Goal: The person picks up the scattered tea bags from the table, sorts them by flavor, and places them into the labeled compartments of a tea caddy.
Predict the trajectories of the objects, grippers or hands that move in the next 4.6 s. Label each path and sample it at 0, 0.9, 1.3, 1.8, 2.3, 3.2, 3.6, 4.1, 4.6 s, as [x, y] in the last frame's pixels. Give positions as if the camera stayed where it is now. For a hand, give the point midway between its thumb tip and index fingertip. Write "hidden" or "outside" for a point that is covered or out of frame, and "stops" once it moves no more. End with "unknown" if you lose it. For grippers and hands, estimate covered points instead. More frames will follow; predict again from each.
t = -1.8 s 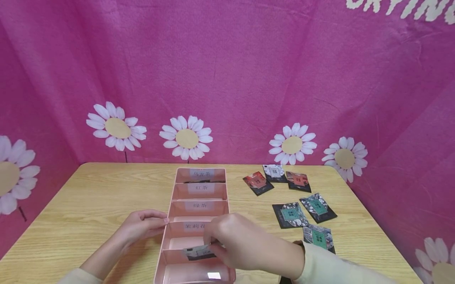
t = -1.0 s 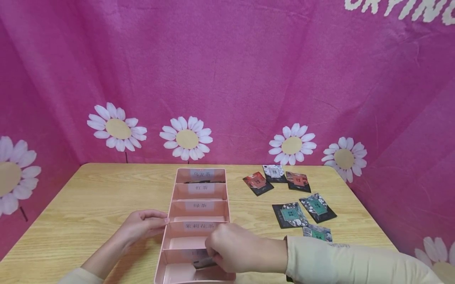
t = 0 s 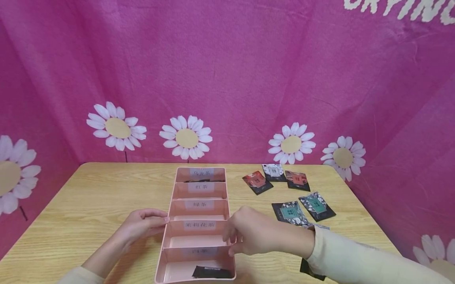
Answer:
teal jasmine tea bag: [289, 214] [289, 214] [288, 213] [288, 213] [287, 213] [272, 217] [269, 215] [267, 213] [265, 211]
right hand: [231, 244] [274, 215] [286, 210] [297, 209] [293, 207] [278, 208] [275, 204] [272, 200] [269, 197]

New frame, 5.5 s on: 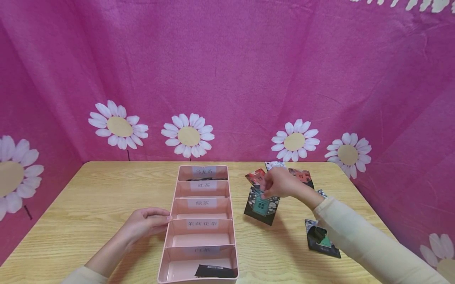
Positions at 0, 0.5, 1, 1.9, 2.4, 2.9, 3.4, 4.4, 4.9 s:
teal jasmine tea bag: [262, 206] [259, 203] [257, 202] [240, 204] [225, 209] [215, 217] [214, 221] [215, 242] [215, 242]
right hand: [264, 192] [262, 190] [259, 189] [242, 190] [228, 195] [217, 204] [216, 209] [219, 222] [234, 221]

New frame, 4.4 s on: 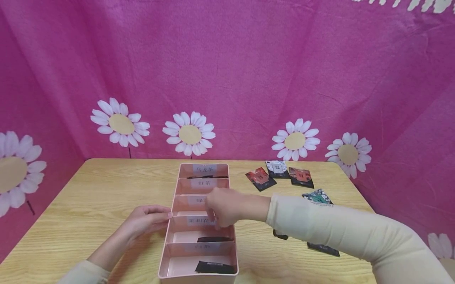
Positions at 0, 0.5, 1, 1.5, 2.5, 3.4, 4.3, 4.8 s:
bright green tea bag: [322, 248] [322, 248] [322, 248] [322, 248] [317, 228] [286, 212] [275, 206] [277, 207]
right hand: [219, 220] [235, 219] [261, 214] [288, 219] [316, 226] [283, 214] [275, 207] [276, 207]

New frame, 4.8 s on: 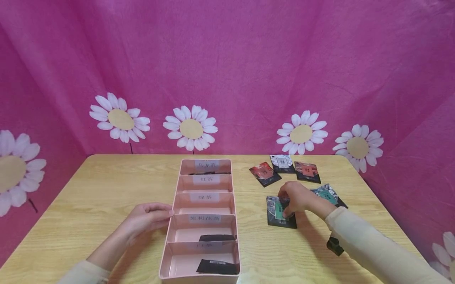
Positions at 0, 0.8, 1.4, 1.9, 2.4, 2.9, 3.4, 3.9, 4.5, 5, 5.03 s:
bright green tea bag: [281, 212] [281, 210] [275, 203] [270, 195] [264, 192] [258, 186] [247, 183] [230, 184] [217, 191] [212, 197] [211, 197]
right hand: [281, 204] [284, 195] [280, 190] [275, 184] [270, 180] [265, 176] [253, 172] [235, 173] [220, 180] [220, 185] [219, 185]

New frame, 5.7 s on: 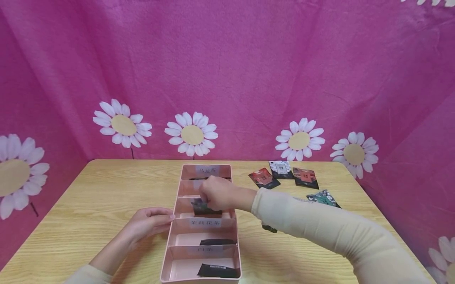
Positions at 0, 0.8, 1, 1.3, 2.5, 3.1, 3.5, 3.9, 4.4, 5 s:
red and black tea bag: [264, 179] [264, 179] [264, 179] [264, 180] [263, 182] [268, 197] [267, 207] stops
right hand: [213, 200] [228, 195] [236, 192] [248, 185] [267, 183] [268, 196] [267, 204] [268, 196] stops

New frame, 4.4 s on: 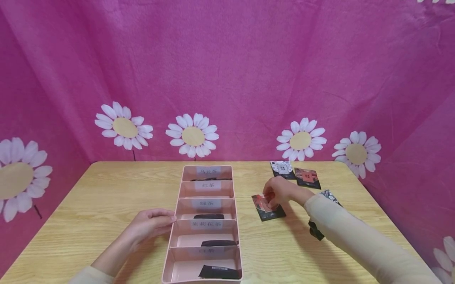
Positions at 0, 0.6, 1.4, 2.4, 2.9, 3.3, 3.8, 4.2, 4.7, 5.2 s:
red and black tea bag: [268, 207] [270, 209] [271, 207] [267, 189] [258, 180] [249, 174] [236, 172] [225, 174] [220, 175] [217, 178]
right hand: [268, 198] [270, 197] [274, 193] [271, 179] [264, 171] [255, 166] [242, 162] [233, 164] [225, 165] [219, 167]

